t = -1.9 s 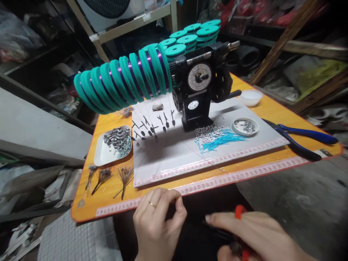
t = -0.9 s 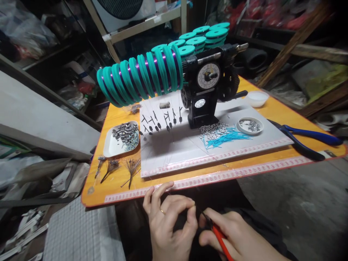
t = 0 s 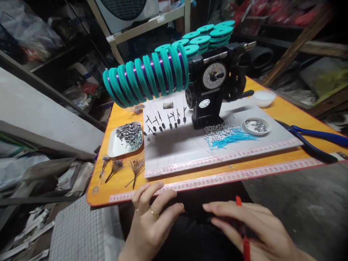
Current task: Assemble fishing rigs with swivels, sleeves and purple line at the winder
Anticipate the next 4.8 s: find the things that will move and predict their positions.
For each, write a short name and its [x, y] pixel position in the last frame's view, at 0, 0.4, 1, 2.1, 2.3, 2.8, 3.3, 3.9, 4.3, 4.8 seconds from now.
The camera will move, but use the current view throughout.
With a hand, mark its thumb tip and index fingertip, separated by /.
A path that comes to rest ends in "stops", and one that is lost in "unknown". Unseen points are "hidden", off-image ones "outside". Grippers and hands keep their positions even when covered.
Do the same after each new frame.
red-handled scissors: [243, 231] [245, 222] [261, 209] [238, 206] [235, 207] [235, 209] [235, 211] [220, 234] [220, 235] [249, 240]
thin purple fishing line: [204, 208] [206, 209] [216, 183] [212, 181] [206, 181] [199, 182] [199, 183] [202, 208] [201, 206] hidden
left hand: [171, 203]/[183, 207] [196, 218]/[208, 212] [202, 181]/[206, 186] [205, 182]/[208, 188] [195, 185]/[200, 187] [183, 188]/[189, 191] [183, 186]/[189, 190] [188, 206]/[197, 211] [190, 205]/[199, 211] [141, 207]/[149, 196]
right hand: [221, 218]/[215, 211] [233, 219]/[216, 217] [240, 196]/[230, 184] [237, 196]/[219, 183] [237, 194]/[218, 185] [239, 199]/[218, 192] [236, 200]/[217, 192] [205, 235]/[202, 226] [204, 234]/[207, 243] [221, 235]/[210, 213]

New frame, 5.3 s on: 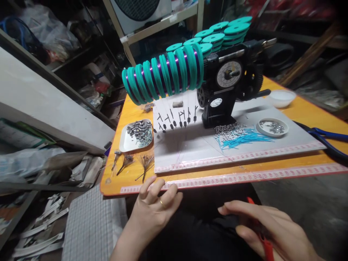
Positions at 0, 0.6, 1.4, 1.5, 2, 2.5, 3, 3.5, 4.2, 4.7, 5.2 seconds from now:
red-handled scissors: [262, 236] [274, 227] [268, 207] [264, 208] [249, 206] [240, 204] [245, 204] [246, 205] [232, 230] [230, 234] [229, 230]
thin purple fishing line: hidden [234, 201] [226, 182] [224, 181] [221, 178] [209, 181] [209, 182] [209, 181] [212, 198] [210, 200] [208, 200]
left hand: [171, 195]/[187, 196] [214, 211]/[234, 196] [213, 181]/[219, 186] [212, 181]/[220, 186] [213, 182]/[219, 185] [192, 183]/[199, 185] [193, 182]/[199, 187] [193, 183]/[200, 187] [201, 196]/[209, 202] [198, 199]/[206, 204] [196, 200]/[205, 204]
right hand: [239, 225]/[229, 208] [237, 209]/[241, 210] [251, 197]/[243, 185] [252, 198]/[240, 187] [251, 201]/[228, 188] [231, 210]/[215, 193] [245, 212]/[218, 196] [247, 214]/[220, 197] [214, 231]/[211, 222] [215, 239]/[214, 236] [214, 232]/[207, 224]

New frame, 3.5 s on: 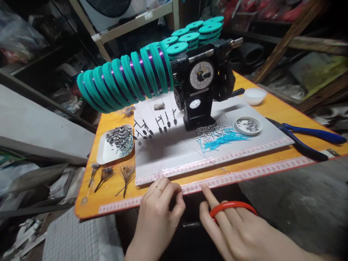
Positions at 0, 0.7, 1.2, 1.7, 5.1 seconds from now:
red-handled scissors: [227, 210] [216, 238] [215, 243] [214, 238] hidden
thin purple fishing line: [191, 188] [193, 210] [191, 212] [190, 212] [211, 192]
left hand: [176, 192]/[183, 196] [182, 209]/[189, 216] [180, 212]/[187, 219] [178, 213]/[186, 218] [193, 187]/[200, 189]
right hand: [228, 222]/[203, 204] [199, 242]/[196, 232] [200, 252]/[200, 247] [200, 243]/[193, 234] unknown

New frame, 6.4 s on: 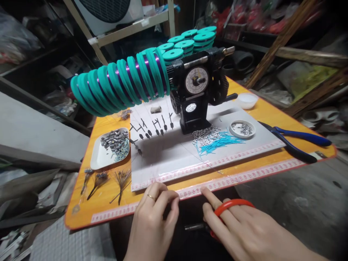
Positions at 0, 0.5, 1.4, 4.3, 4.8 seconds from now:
red-handled scissors: [224, 212] [222, 214] [211, 243] hidden hidden
thin purple fishing line: [190, 193] [190, 193] [191, 215] hidden hidden
left hand: [172, 198]/[179, 201] [171, 198]/[178, 202] [177, 215]/[185, 221] [126, 167]/[132, 166] unknown
right hand: [228, 221]/[204, 206] [229, 223]/[205, 208] [193, 244]/[201, 248] unknown

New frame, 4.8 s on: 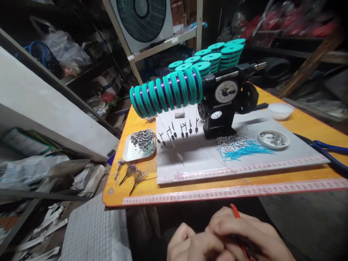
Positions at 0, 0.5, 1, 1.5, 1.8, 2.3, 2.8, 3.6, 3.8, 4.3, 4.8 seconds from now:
red-handled scissors: hidden hidden [287, 240] [286, 232] [284, 232] [272, 224] [256, 221] [242, 223] [243, 223] [247, 223] [243, 251]
thin purple fishing line: hidden hidden [234, 218] [238, 211] [232, 195] [228, 192] [226, 191] [212, 195] [212, 194] [213, 194] [218, 213]

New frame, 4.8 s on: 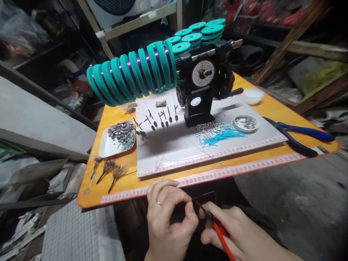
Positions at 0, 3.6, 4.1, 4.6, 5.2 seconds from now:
red-handled scissors: [216, 227] hidden hidden hidden [250, 210]
thin purple fishing line: [195, 199] hidden hidden hidden [205, 181]
left hand: [183, 198]/[191, 206] [135, 159]/[131, 151] unknown

